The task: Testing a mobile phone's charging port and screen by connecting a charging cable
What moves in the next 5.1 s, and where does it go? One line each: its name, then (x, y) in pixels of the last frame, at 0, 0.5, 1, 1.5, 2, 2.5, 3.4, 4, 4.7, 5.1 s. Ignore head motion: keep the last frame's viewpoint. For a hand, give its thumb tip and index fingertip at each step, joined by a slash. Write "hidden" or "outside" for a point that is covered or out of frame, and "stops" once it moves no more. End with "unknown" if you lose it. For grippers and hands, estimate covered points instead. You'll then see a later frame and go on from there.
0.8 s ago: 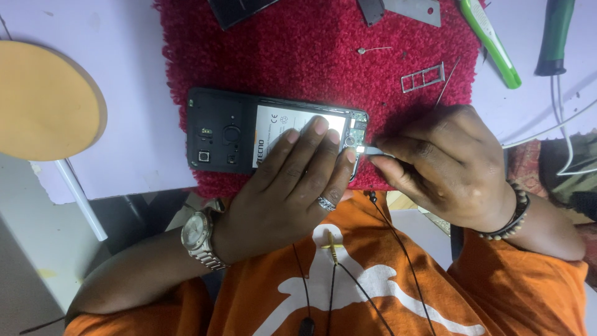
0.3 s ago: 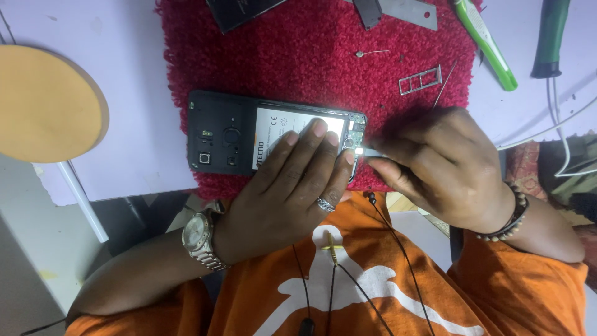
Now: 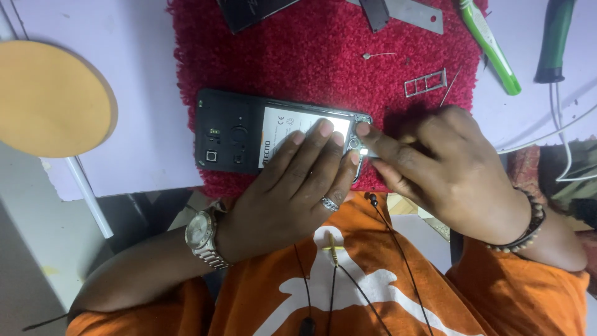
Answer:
white charging cable: (372, 154) (369, 154) (363, 155) (383, 157) (384, 154) (383, 153) (382, 154) (382, 154) (388, 154) (388, 154)
right hand: (377, 163)/(366, 134) (373, 158)/(361, 130) (362, 157)/(357, 127) (388, 161)/(397, 136) (394, 167)/(406, 158) (395, 166)/(406, 160) (383, 160)/(391, 149) (386, 156)/(390, 149) (393, 176)/(396, 148) (408, 164)/(408, 151)

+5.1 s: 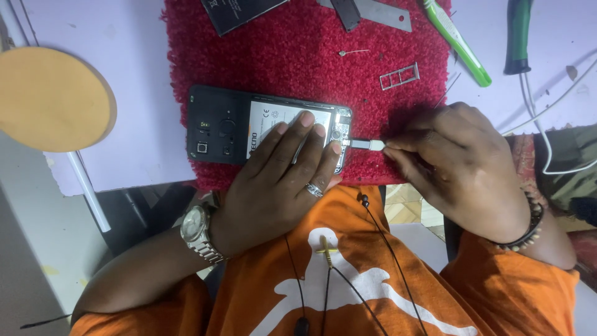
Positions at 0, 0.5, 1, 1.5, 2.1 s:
left hand: (343, 177)/(337, 146) (344, 176)/(336, 144) (344, 176)/(337, 145) (343, 176)/(337, 145) (328, 169)/(337, 146)

